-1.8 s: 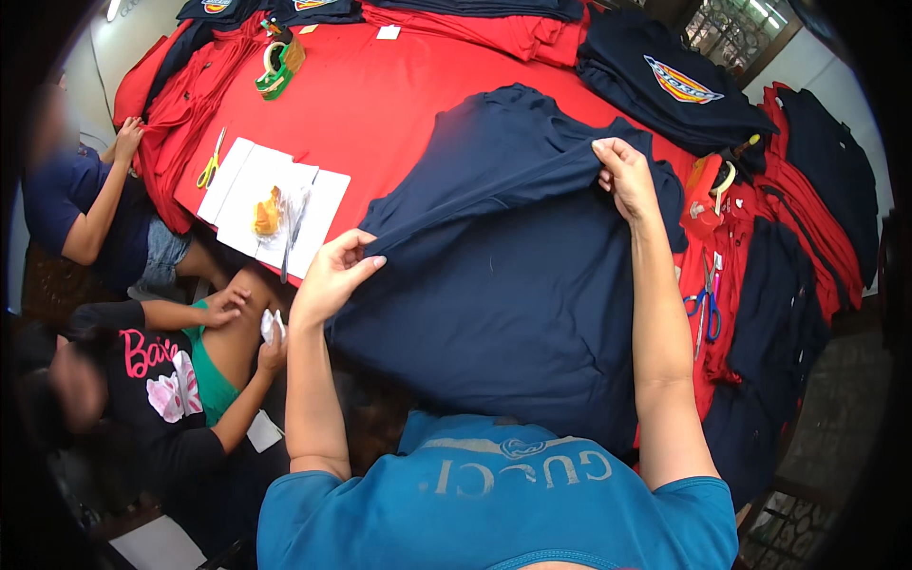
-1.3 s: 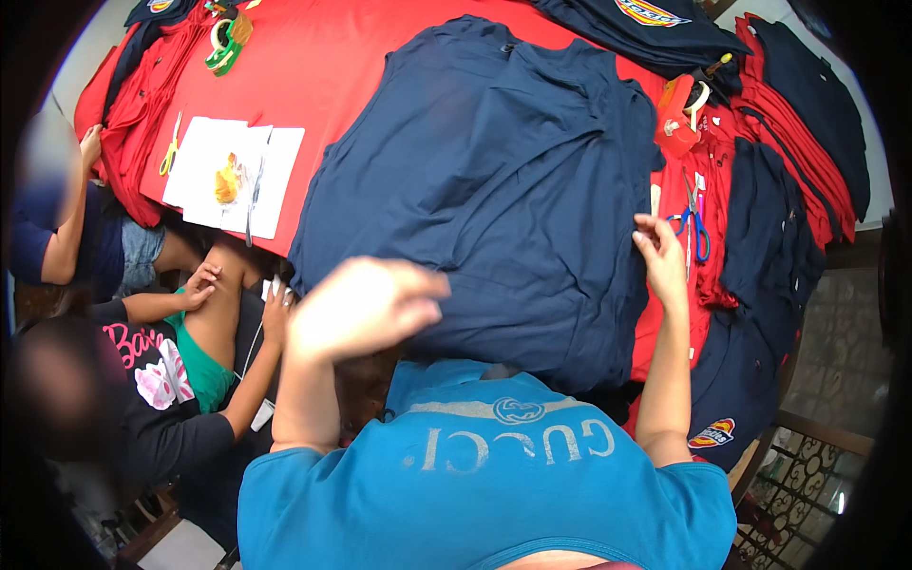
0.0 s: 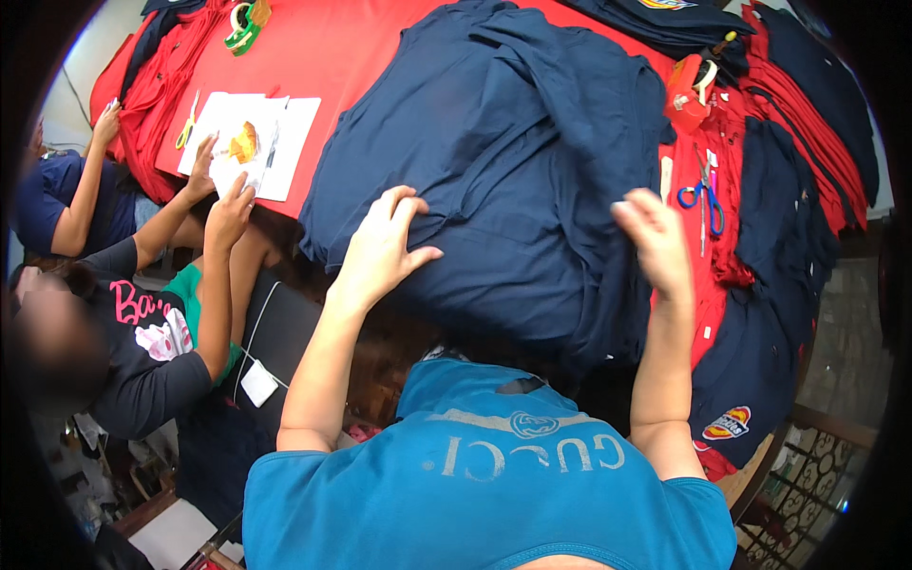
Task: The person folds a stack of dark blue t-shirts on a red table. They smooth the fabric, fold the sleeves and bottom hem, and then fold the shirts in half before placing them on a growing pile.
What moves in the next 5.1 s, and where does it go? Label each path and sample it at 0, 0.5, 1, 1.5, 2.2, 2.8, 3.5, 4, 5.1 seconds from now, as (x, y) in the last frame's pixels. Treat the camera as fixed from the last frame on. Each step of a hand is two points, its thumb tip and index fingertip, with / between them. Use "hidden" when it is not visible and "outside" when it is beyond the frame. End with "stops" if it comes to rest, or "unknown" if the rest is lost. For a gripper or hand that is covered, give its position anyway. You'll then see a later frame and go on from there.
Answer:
navy sleeveless Dickies shirt: (499, 192) (451, 408) (506, 200) (477, 229) (465, 183) (499, 192) (471, 239) (460, 348) (448, 442)
left hand: (428, 238)/(423, 209) (166, 296)/(183, 280) (351, 197)/(351, 177) (305, 269)/(312, 242) (475, 268)/(488, 254) (451, 265)/(446, 253) (391, 446)/(406, 434) (387, 234)/(389, 203) (299, 416)/(347, 371)
right hand: (620, 205)/(624, 218) (787, 388)/(779, 376) (668, 266)/(667, 252) (688, 333)/(695, 302) (553, 244)/(551, 230) (551, 324)/(555, 321) (565, 253)/(590, 214) (700, 377)/(729, 381) (694, 444)/(676, 397)

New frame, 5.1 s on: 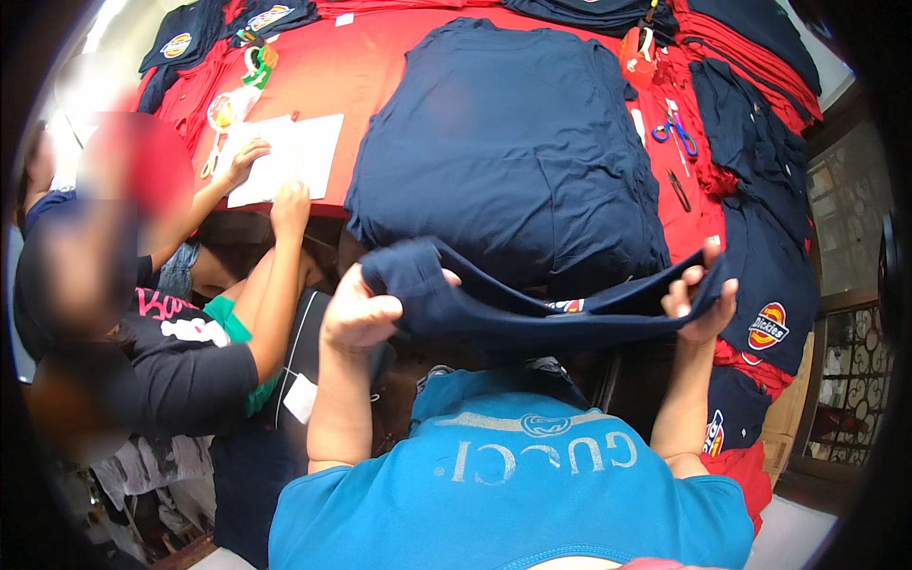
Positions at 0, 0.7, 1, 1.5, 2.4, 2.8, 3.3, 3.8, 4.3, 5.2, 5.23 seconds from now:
navy sleeveless Dickies shirt: (534, 321) (534, 76) (527, 105) (540, 110) (530, 128) (522, 126) (528, 130) (528, 139) (505, 129) (514, 151) (515, 155)
black thread snips: (680, 191) hidden hidden hidden (681, 197) (567, 59) (587, 65) (563, 68) (672, 172) stops
left hand: (387, 309)/(430, 262) (397, 11)/(412, 6) (416, 40)/(425, 39) (513, 56)/(508, 47) (532, 61)/(527, 63) (510, 43)/(510, 52) (560, 64)/(557, 63) (549, 51)/(547, 58) (418, 198)/(414, 207) (430, 174)/(433, 153) (433, 174)/(434, 151)
right hand: (742, 285)/(706, 244) (671, 27)/(642, 11) (634, 35)/(604, 32) (664, 92)/(654, 95) (681, 215)/(684, 200) (564, 70)/(566, 64) (587, 65)/(585, 63) (565, 72)/(568, 71) (669, 168)/(676, 160) (678, 179)/(674, 160) (676, 177)/(674, 158)

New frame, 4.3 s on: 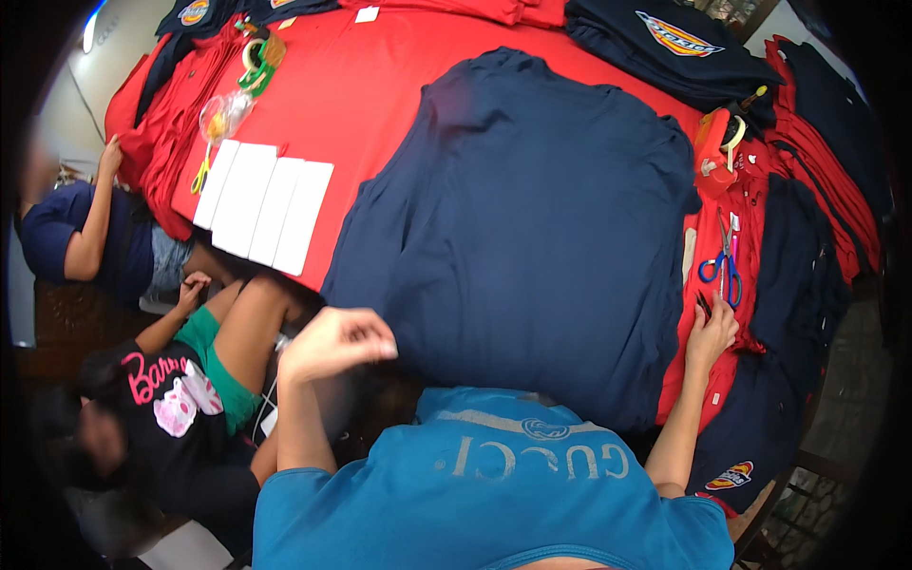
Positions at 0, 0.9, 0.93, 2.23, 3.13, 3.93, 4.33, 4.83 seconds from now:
navy sleeveless Dickies shirt: (520, 256) (522, 293) (523, 295) (559, 329) (546, 230) (536, 304) (514, 314) (510, 350)
left hand: (391, 345)/(389, 343) (415, 299)/(422, 275) (420, 298)/(424, 271) (577, 554)/(638, 549) (370, 319)/(377, 306) (292, 348)/(309, 326) (351, 418)/(364, 417) (394, 290)/(396, 276)
right hand: (703, 304)/(714, 295) (702, 359)/(709, 335) (701, 356)/(709, 332) (646, 367)/(636, 340) (642, 357)/(665, 339) (648, 443)/(655, 439) (574, 479)/(573, 474) (622, 360)/(623, 347)

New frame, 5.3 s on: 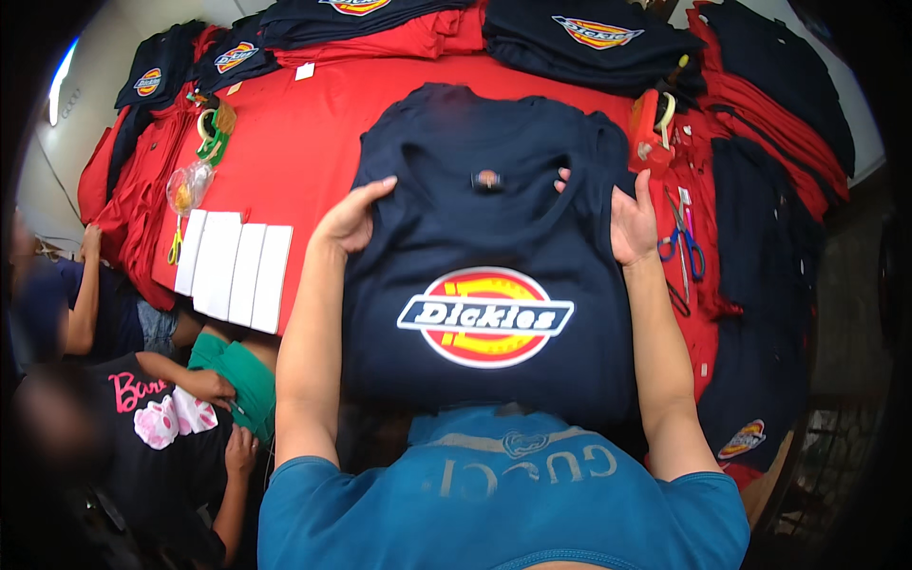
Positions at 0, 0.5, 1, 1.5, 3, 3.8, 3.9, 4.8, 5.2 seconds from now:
left hand: (388, 172)/(401, 170) (369, 131)/(390, 136) (508, 306)/(517, 267) (513, 358)/(535, 286) (475, 301)/(485, 303) (400, 180)/(398, 143) (393, 168)/(384, 118) (340, 346)/(334, 338) (443, 405)/(445, 370)
right hand: (658, 168)/(593, 155) (612, 123)/(582, 132) (538, 315)/(516, 278) unknown

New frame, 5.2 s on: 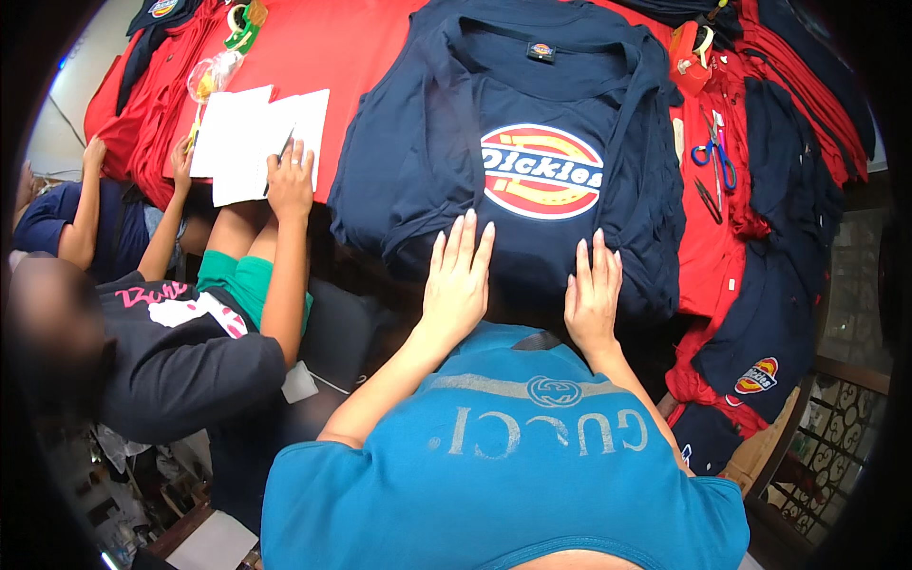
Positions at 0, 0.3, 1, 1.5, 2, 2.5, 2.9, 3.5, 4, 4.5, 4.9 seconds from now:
navy sleeveless Dickies shirt: (530, 214) (529, 208) (533, 251) outside outside outside stops
navy sleeveless shirt, inside out: hidden hidden (521, 131) (521, 131) (521, 131) (521, 131) (521, 131) (521, 131) (526, 150) (512, 154) (517, 153)
left hand: (480, 272)/(489, 227) (461, 262)/(462, 229) (151, 224)/(145, 203) unknown
right hand: (576, 279)/(583, 243) (594, 286)/(591, 259) (827, 294)/(833, 273) unknown

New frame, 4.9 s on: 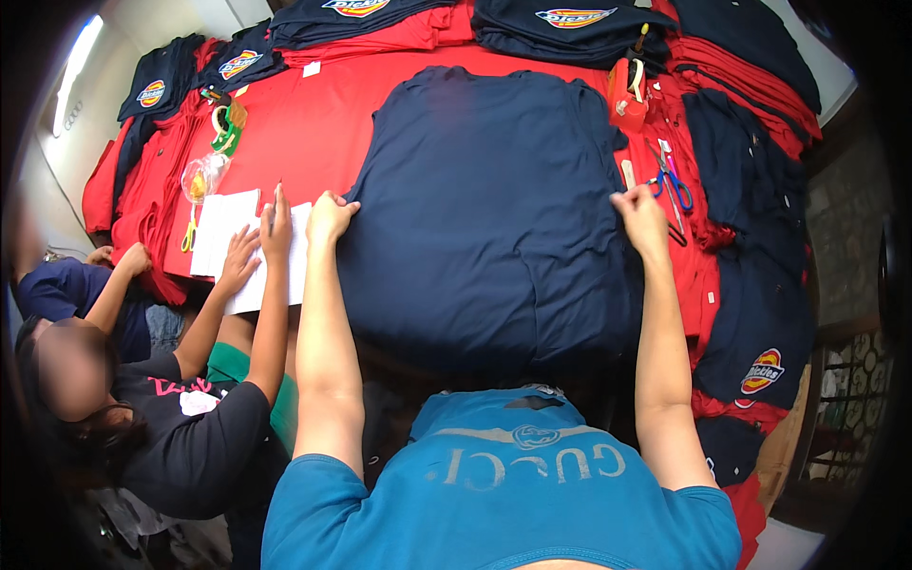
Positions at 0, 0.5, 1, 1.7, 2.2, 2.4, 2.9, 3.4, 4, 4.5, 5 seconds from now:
navy sleeveless shirt, inside out: (489, 228) (487, 237) (493, 323) (492, 293) (496, 296) (498, 286) (458, 281) (458, 281) (470, 278) (479, 278) (492, 277)
left hand: (355, 204)/(339, 208) (342, 250)/(333, 229) (363, 308)/(358, 292) (420, 154)/(407, 148) (396, 243)/(406, 229) (377, 186)/(372, 177) (375, 337)/(356, 335) (448, 377)/(452, 357) (488, 302)/(477, 303) (577, 224)/(576, 201) (492, 163)/(479, 149)
right hand: (617, 195)/(627, 204) (635, 268)/(640, 236) (643, 345)/(640, 332) (568, 149)/(576, 145) (602, 230)/(592, 225) (587, 170)/(588, 149) (392, 182)/(385, 173) (508, 205)/(505, 194) (507, 293)/(492, 288) (622, 270)/(635, 271) (565, 359)/(571, 344)

